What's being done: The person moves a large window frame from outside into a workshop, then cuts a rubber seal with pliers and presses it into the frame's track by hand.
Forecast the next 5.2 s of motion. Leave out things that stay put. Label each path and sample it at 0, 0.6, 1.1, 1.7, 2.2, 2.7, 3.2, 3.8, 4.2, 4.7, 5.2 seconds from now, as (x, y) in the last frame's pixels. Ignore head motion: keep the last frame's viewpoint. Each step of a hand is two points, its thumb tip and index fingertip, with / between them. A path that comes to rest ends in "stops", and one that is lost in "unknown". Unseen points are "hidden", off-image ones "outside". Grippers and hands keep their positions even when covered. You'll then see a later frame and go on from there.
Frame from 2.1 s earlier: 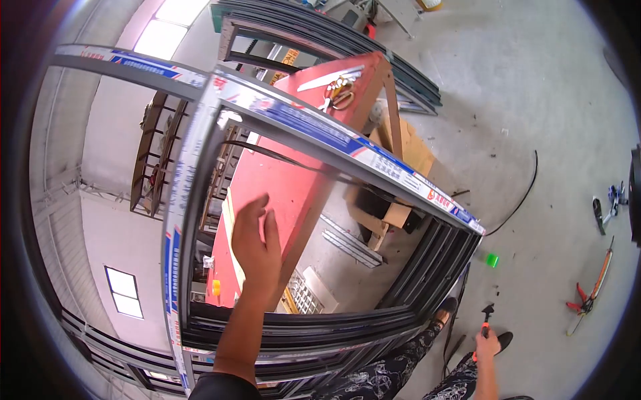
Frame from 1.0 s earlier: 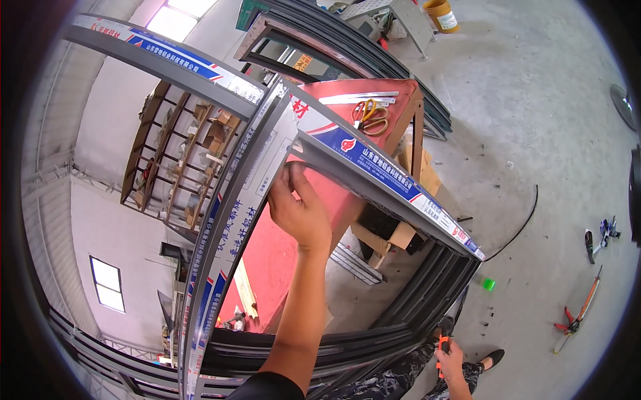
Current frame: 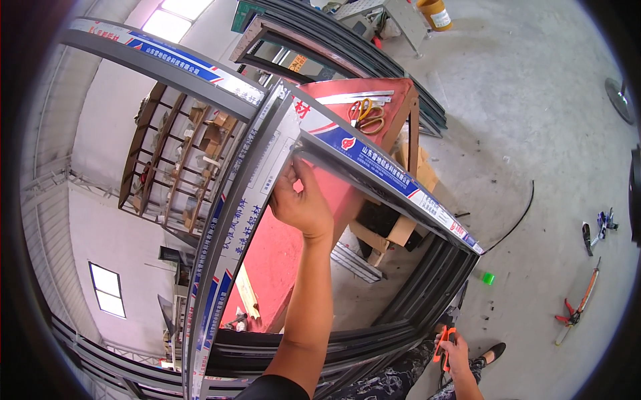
orange-handled cutting pliers: (446, 340) (431, 317) (330, 278) (309, 265) (312, 263) (319, 272) (363, 280) (286, 240) (290, 248) (300, 267) (300, 267)
long black rubber seal strip: (361, 193) (368, 205) (379, 280) (367, 265) (375, 270) (392, 280) (408, 204) (376, 221) (374, 204) (386, 215) (389, 209)
left hand: (295, 160)/(288, 157) (299, 196)/(300, 198) (269, 238)/(273, 240) (265, 229)/(268, 225) (268, 226)/(266, 227) (311, 252)/(312, 229) (317, 169)/(320, 173) (330, 212)/(349, 193) (320, 165)/(322, 164) (327, 179)/(327, 173) (332, 174)/(335, 167)
right hand: (443, 344)/(443, 332) (420, 332)/(429, 308) (329, 307)/(332, 266) (308, 289)/(309, 247) (311, 284)/(316, 250) (316, 286)/(323, 257) (356, 293)/(366, 279) (277, 254)/(294, 244) (259, 220)/(263, 214) (252, 204)/(264, 215) (239, 238)/(244, 246)

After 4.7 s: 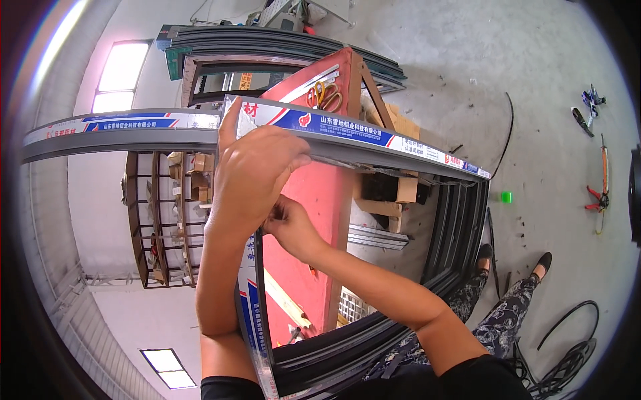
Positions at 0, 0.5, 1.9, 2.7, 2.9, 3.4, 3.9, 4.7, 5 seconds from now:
long black rubber seal strip: (371, 167) (370, 161) (371, 133) (369, 147) (369, 149) (378, 146) (403, 153) (307, 164) (311, 171)
left hand: (301, 157)/(299, 153) (304, 151)/(303, 144) (267, 135)/(267, 121) (267, 136)/(271, 122) (266, 137)/(272, 124) (273, 138)/(274, 125) (275, 126)/(272, 102) (270, 163)/(284, 161) (273, 160)/(279, 164)
right hand: (253, 214)/(267, 219) (254, 249)/(263, 255) (253, 180)/(270, 194) (258, 154)/(260, 173) (257, 155)/(262, 176) (258, 214)/(269, 219) (311, 144)/(305, 126) (316, 161)/(320, 172) (320, 164)/(324, 176)

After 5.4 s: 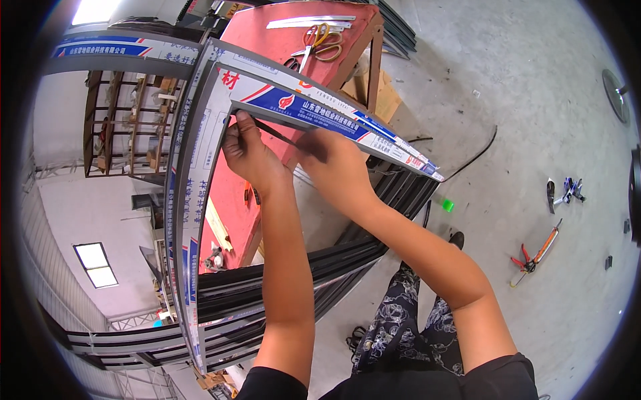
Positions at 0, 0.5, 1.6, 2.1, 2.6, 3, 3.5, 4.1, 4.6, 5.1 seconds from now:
long black rubber seal strip: (285, 139) (282, 150) (287, 140) (288, 136) (287, 138) (289, 136) (306, 145) (376, 185) (391, 192) (396, 188)
left hand: (238, 114)/(251, 125) (238, 114)/(240, 108) (217, 146)/(226, 139) (222, 136)/(228, 131) (231, 106)/(237, 100) (237, 109)/(242, 102) (241, 107)/(249, 101) (267, 113)/(270, 109) (293, 129)/(293, 125) (314, 134)/(314, 130)
right hand: (304, 154)/(305, 149) (300, 161)/(299, 156) (303, 151)/(301, 147) (304, 148)/(301, 144) (303, 147)/(300, 146) (304, 146)/(302, 143) (317, 163)/(323, 144) (424, 223)/(434, 203) (438, 235)/(439, 229) (425, 227)/(425, 226)

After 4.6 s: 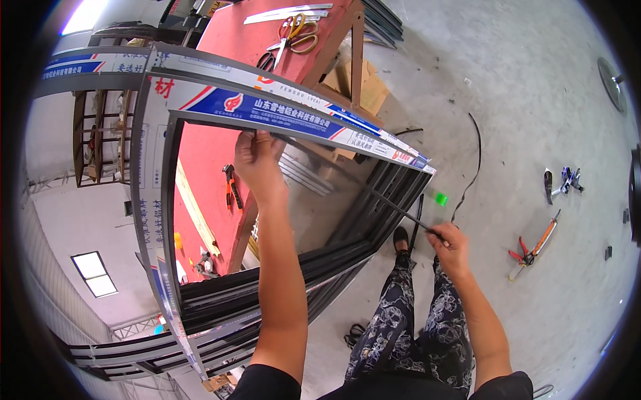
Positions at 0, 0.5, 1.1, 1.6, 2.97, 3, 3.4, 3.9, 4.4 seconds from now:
long black rubber seal strip: (376, 193) (382, 188) (391, 192) (384, 184) (387, 188) (385, 185) (375, 173) (392, 190) (390, 183)
left hand: (261, 129)/(262, 123) (286, 133)/(288, 128) (310, 138)/(309, 134) (324, 143)/(324, 141) (242, 129)/(250, 128) (245, 128)/(251, 128) (233, 118)/(243, 115) (214, 113)/(224, 102) (238, 112)/(252, 106)
right hand: (430, 237)/(432, 230) (416, 229)/(416, 227) (412, 220)/(412, 216) (396, 208)/(397, 203) (404, 213)/(405, 204) (404, 213)/(405, 203) (409, 203)/(412, 187) (415, 186)/(415, 181) (416, 191)/(411, 188)

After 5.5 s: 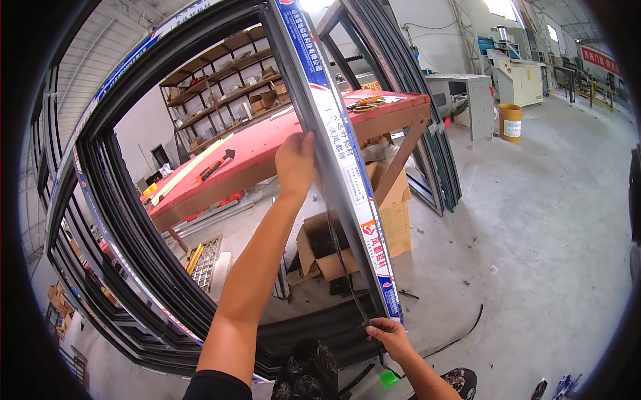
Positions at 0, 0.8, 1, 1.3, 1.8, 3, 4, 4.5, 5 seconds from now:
long black rubber seal strip: (349, 282) (355, 283) (356, 285) (358, 291) (372, 293) (370, 312) (380, 314) (386, 325) (390, 318)
left hand: (309, 137)/(307, 142) (320, 169)/(318, 175) (323, 180)/(324, 186) (325, 191)/(326, 193) (334, 205)/(332, 205) (167, 1)/(160, 7) (138, 46)/(138, 50) (190, 121)/(187, 108) (352, 237)/(348, 236)
right hand: (368, 328)/(365, 324) (374, 318)/(371, 314) (372, 316)/(369, 311) (375, 313)/(372, 309) (377, 312)/(382, 305) (366, 334)/(373, 328) (379, 336)/(387, 336) (385, 335)/(386, 334) (396, 333)/(394, 329)

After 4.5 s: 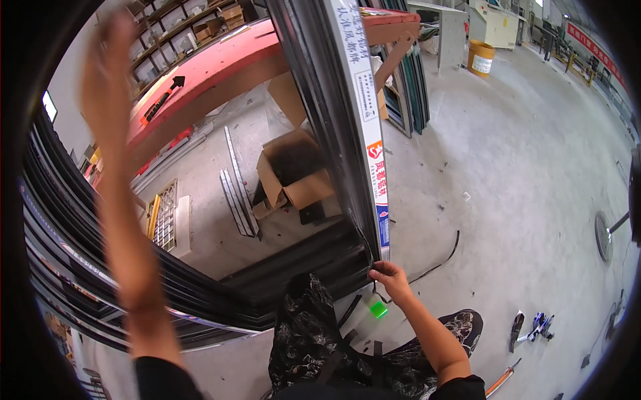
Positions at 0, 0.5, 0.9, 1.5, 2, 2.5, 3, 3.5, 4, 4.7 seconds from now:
long black rubber seal strip: (371, 257) (386, 254) (383, 260) (379, 258) (384, 257) (363, 263) (370, 264) (372, 273) (370, 274) (378, 274)
left hand: (115, 25)/(112, 15) (335, 161)/(326, 159) (331, 169)/(327, 169) (339, 188)/(334, 191) (330, 133)/(322, 138) (343, 201)/(340, 196) (341, 196)/(338, 200) (350, 217)/(346, 217) (354, 223)/(350, 225) (356, 226)/(353, 224)
right hand: (373, 269)/(372, 267) (390, 269)/(386, 263) (385, 272)/(390, 262) (380, 259)/(376, 257) (378, 261)/(378, 254) (364, 270)/(358, 269) (365, 262)/(364, 259) (363, 259)/(362, 256) (366, 276)/(370, 268) (381, 285)/(384, 281)

